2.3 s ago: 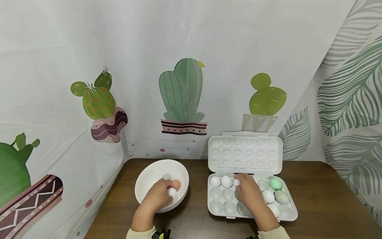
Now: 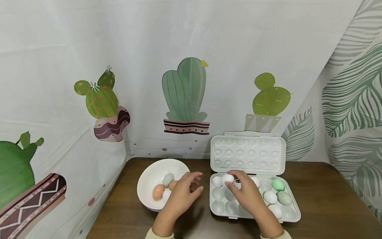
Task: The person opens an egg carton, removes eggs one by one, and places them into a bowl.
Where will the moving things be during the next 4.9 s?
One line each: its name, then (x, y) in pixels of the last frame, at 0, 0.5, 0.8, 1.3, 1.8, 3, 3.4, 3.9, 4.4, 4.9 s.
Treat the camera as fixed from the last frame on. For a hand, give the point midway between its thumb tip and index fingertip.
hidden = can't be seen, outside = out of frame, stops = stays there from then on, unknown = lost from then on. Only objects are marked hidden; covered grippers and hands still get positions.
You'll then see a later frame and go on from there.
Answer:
white egg: (228, 180) (219, 184) (216, 186) (214, 186) (212, 187) (191, 174) (184, 174) (181, 176) (181, 180) (182, 183)
left hand: (198, 180) (207, 184) (209, 185) (209, 186) (208, 186) (188, 173) (181, 173) (177, 176) (178, 180) (178, 182)
right hand: (222, 177) (214, 180) (211, 182) (211, 183) (209, 183) (221, 177) (221, 178) (221, 179) (221, 180) (223, 182)

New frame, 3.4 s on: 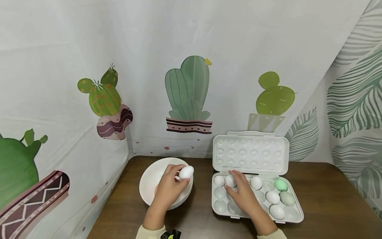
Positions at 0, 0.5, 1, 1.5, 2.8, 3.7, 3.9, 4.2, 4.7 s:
white egg: (186, 173) (183, 175) (183, 179) (185, 182) (185, 184) (184, 187) stops
left hand: (183, 172) (179, 175) (180, 179) (180, 181) (181, 185) (180, 187) stops

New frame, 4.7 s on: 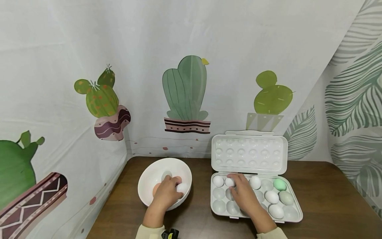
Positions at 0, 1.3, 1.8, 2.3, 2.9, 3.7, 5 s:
white egg: (229, 181) (230, 181) (230, 179) (227, 178) (222, 179) (216, 182) (213, 185)
left hand: (178, 189) (177, 184) (181, 177) (189, 176) (197, 178) (208, 184) (211, 185)
right hand: (224, 181) (225, 179) (225, 177) (222, 176) (218, 177) (212, 180) (209, 183)

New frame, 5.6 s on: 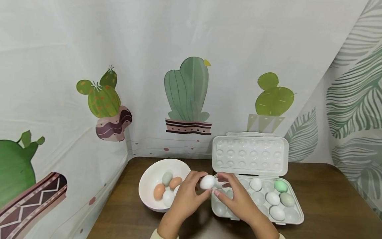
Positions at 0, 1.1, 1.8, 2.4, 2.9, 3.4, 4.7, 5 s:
white egg: (208, 182) (185, 175) (180, 185) (180, 189) (180, 191) stops
left hand: (205, 181) (183, 174) (178, 184) (176, 192) stops

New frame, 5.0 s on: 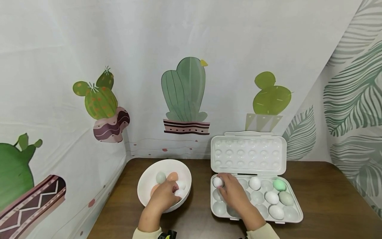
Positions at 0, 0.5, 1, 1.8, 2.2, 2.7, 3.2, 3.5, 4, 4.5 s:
white egg: (218, 182) (219, 179) (216, 176) (207, 180) (207, 181) (206, 181) (205, 181) (201, 179) (189, 176) (177, 176)
left hand: (174, 194) (177, 190) (182, 178) (199, 178) (204, 180) (203, 180) (203, 181) (199, 178) (189, 174) (176, 174)
right hand: (214, 181) (214, 178) (212, 175) (204, 178) (203, 179) (202, 179) (202, 179) (206, 176) (218, 170) (230, 167)

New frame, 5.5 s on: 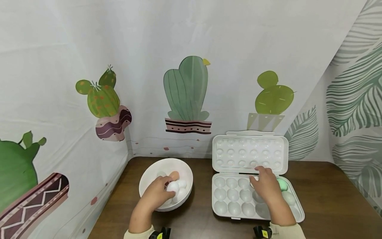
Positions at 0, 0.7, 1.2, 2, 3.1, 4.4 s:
white egg: (173, 188) (170, 194) (170, 197) (171, 198) (174, 198) (176, 197)
left hand: (170, 187) (167, 195) (166, 198) (167, 198) (169, 200) (172, 196)

